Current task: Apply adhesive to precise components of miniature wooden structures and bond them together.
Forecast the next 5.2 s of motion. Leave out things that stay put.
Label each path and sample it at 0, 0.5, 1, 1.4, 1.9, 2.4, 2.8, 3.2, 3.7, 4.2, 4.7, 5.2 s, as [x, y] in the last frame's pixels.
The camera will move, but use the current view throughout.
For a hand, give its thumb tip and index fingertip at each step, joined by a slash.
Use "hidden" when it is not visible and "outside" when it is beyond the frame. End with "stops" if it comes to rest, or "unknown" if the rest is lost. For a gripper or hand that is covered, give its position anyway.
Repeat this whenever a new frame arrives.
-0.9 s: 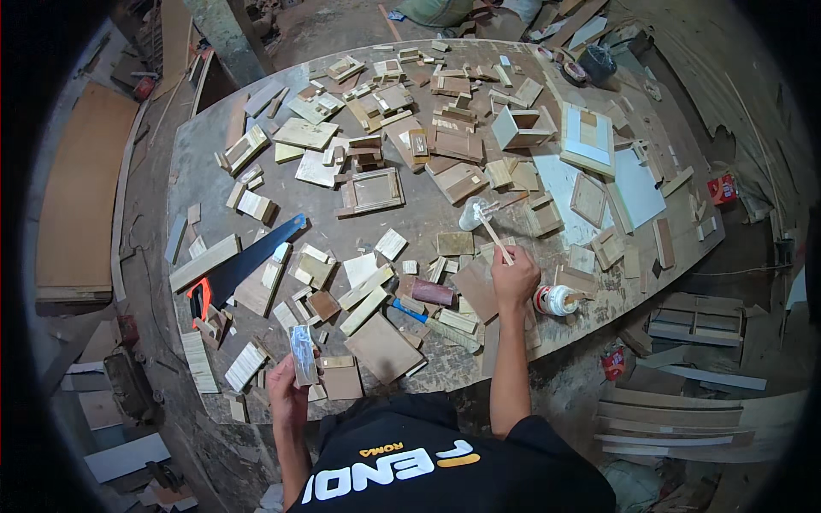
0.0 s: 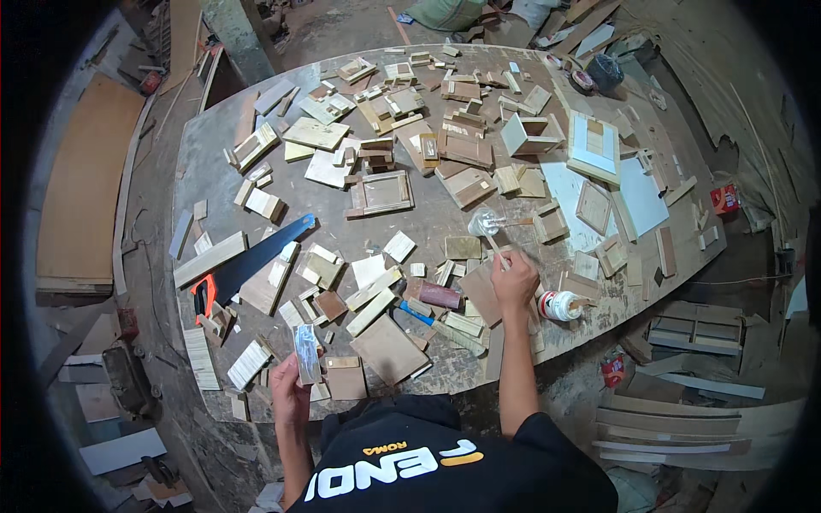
small glue-coated wooden panel: [307, 354] [310, 352] [309, 354] [310, 354] [309, 354] [307, 354] [303, 357] [307, 362] [301, 400] [246, 430] [235, 455] [229, 448]
long wooden glue applicator stick: [495, 246] [497, 241] [501, 228] [503, 227] [495, 225] [476, 233] [486, 230] [517, 261] [437, 359] [335, 398] [314, 461] [286, 448]
left hand: [291, 360]/[308, 349] [294, 358]/[312, 349] [292, 360]/[312, 350] [293, 359]/[313, 350] [292, 360]/[310, 350] [291, 360]/[310, 349] [288, 363]/[306, 351] [291, 368]/[311, 356] [282, 411]/[301, 387] [230, 436]/[246, 415] [223, 456]/[234, 443] [215, 453]/[227, 433]
right hand: [499, 257]/[506, 257] [500, 245]/[505, 244] [503, 230]/[508, 229] [506, 227]/[511, 227] [495, 227]/[500, 225] [475, 238]/[481, 236] [493, 233]/[499, 230] [569, 271]/[567, 271] [524, 364]/[511, 361] [414, 450]/[403, 434] [359, 502]/[363, 491] [333, 493]/[336, 487]

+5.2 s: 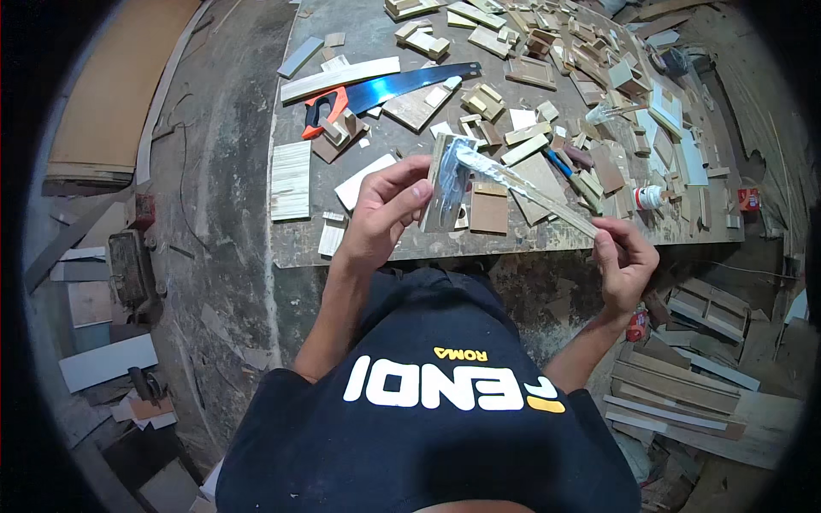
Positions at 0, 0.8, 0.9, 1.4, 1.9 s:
small glue-coated wooden panel: [448, 183] [472, 174] [470, 172] [461, 175] [452, 174]
left hand: [421, 186]/[442, 168] [448, 171]/[473, 162] [444, 171]/[471, 164] [437, 171]/[470, 175] [426, 170]/[459, 177]
right hand: [600, 233]/[601, 226] [589, 240]/[590, 246] [587, 244]/[589, 251] [597, 232]/[600, 238] [575, 231]/[578, 237]

